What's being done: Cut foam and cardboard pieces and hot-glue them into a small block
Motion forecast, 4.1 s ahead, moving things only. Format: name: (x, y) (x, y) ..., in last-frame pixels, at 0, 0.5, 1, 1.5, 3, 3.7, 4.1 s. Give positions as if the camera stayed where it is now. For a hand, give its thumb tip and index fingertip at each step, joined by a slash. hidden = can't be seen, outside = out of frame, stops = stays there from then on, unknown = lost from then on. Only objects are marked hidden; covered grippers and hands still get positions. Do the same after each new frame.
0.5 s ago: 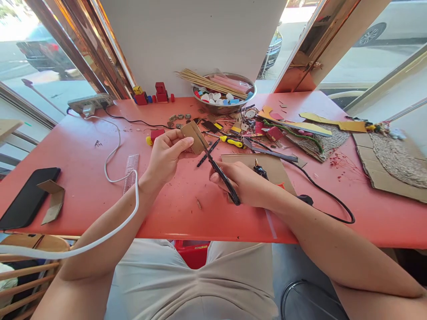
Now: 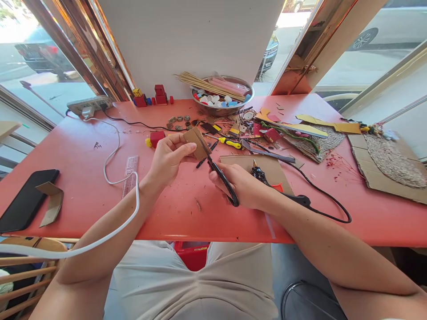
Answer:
yellow-faced cardboard strip: (198, 143) (200, 147) (201, 149) (204, 151) (213, 158) (203, 150) (196, 148)
small brown cardboard piece: (196, 145) (198, 149) (200, 151) (202, 152) (214, 160) (218, 157) (211, 153)
left hand: (200, 145)/(193, 144) (204, 149)/(198, 149) (207, 152)/(201, 153) (210, 153)/(202, 154) (224, 161)/(206, 161) (214, 155)/(207, 153) (208, 141)/(195, 156)
right hand: (196, 169)/(217, 183) (198, 167)/(216, 182) (193, 169)/(212, 187) (191, 172)/(218, 181) (204, 160)/(209, 155) (216, 145)/(230, 147) (205, 166)/(209, 162)

